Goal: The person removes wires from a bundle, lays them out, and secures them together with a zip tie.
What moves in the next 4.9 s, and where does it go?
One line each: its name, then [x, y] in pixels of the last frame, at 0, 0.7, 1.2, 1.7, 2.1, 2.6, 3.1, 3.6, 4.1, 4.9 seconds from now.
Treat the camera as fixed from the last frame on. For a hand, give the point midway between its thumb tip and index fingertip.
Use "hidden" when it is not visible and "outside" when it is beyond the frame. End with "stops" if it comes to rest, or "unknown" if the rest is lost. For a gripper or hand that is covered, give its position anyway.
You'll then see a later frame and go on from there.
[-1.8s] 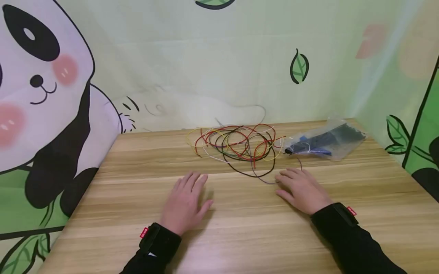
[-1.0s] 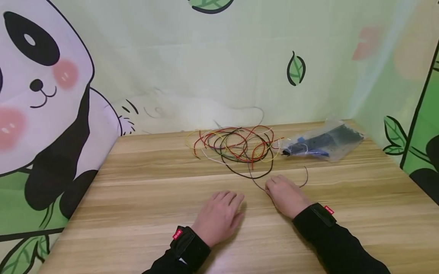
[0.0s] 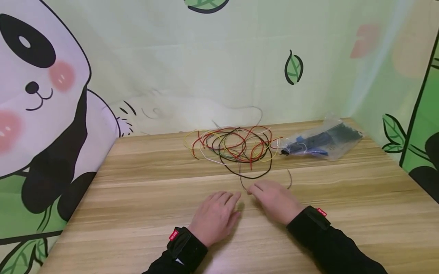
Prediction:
purple wire: [241, 181] [235, 185] [228, 186] [223, 192] [221, 192] [235, 181] [250, 172] [254, 166] [248, 157] [245, 156]
tangled bundle of colored wires: [233, 145] [233, 145] [232, 149] [230, 154] [223, 159] [229, 153] [227, 153] [229, 154] [227, 155] [229, 158]
left hand: [237, 197] [235, 194] [228, 194] [209, 187] [203, 185] [219, 170] [211, 169] [220, 166] [213, 158] [204, 149]
right hand: [247, 189] [242, 192] [245, 196] [250, 192] [254, 191] [265, 185] [285, 175] [292, 166] [290, 163] [289, 164]

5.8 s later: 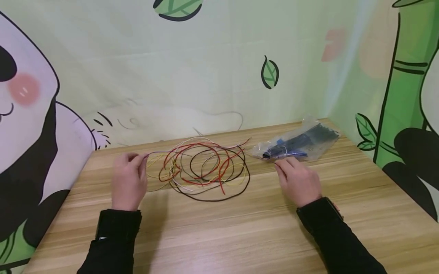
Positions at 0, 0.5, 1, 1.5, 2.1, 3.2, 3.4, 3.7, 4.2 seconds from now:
purple wire: [206, 156] [191, 209] [209, 221] [211, 209] [212, 204] [215, 212] [213, 218] [209, 222] [212, 238]
left hand: [149, 156] [115, 201] [207, 202] [194, 201] [195, 192] [183, 200] [181, 202] [184, 200] [199, 193]
right hand: [268, 164] [240, 202] [233, 211] [238, 201] [246, 188] [260, 191] [259, 192] [255, 191] [248, 182]

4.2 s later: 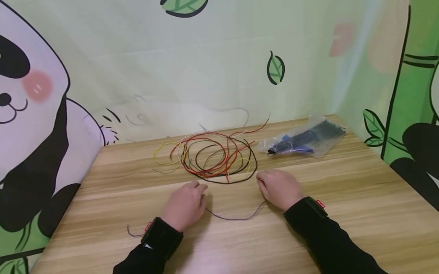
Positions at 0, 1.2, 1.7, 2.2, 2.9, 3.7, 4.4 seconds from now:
yellow wire: hidden [223, 174] [224, 179] [223, 182] [220, 185] [215, 180] [210, 179]
left hand: [204, 188] [224, 191] [219, 182] [215, 187] [202, 182] [188, 180] [174, 176]
right hand: [254, 178] [238, 179] [227, 180] [220, 187] [231, 180] [239, 177] [247, 176]

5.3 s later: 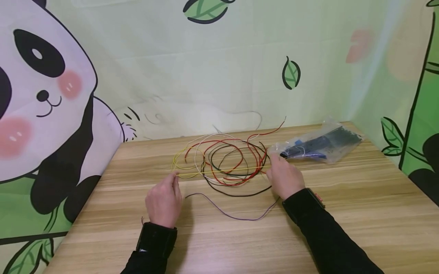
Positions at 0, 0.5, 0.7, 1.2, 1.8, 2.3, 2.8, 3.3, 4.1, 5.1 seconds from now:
purple wire: [224, 214] [224, 214] [224, 214] [224, 214] [224, 214] [223, 223] [221, 218] [217, 219] [218, 225] [218, 225]
yellow wire: [219, 171] [222, 167] [221, 166] [220, 172] [230, 208] [235, 234] [229, 226] [229, 219] [224, 227] [224, 227]
left hand: [179, 171] [171, 171] [169, 171] [162, 179] [187, 187] [214, 207] [197, 206] [189, 202] [192, 183] [203, 188]
right hand: [265, 163] [273, 158] [278, 155] [283, 167] [275, 191] [266, 203] [275, 205] [277, 205] [280, 180] [274, 181]

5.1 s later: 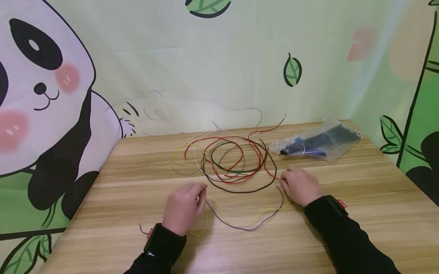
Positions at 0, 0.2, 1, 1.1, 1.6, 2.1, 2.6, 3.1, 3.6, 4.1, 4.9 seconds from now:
short red wire: [266, 167] [267, 158] [234, 192] [231, 196] [231, 203] [232, 212] [233, 222] stops
left hand: [203, 184] [204, 185] [215, 185] [215, 187] [211, 197] [211, 205] [212, 208] [211, 206] [212, 199] stops
right hand: [274, 178] [277, 170] [247, 188] [247, 189] [249, 195] [251, 205] [251, 214] [249, 210] [272, 179] [257, 185] [250, 188]

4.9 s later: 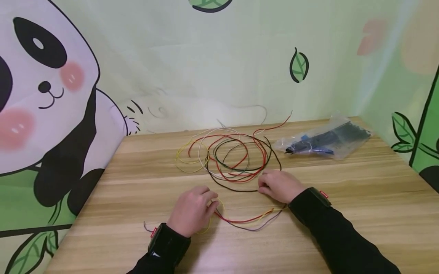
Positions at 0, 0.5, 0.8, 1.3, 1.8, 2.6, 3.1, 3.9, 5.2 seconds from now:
black wire: [244, 191] [246, 187] [243, 181] [231, 191] [231, 192] [233, 177] [234, 170] [233, 161] [218, 192]
left hand: [216, 196] [216, 195] [216, 194] [220, 187] [217, 186] [203, 178] [193, 171] [173, 169] [147, 204]
right hand: [255, 187] [254, 184] [251, 178] [235, 189] [235, 190] [258, 171] [268, 161] [283, 148] [282, 180]

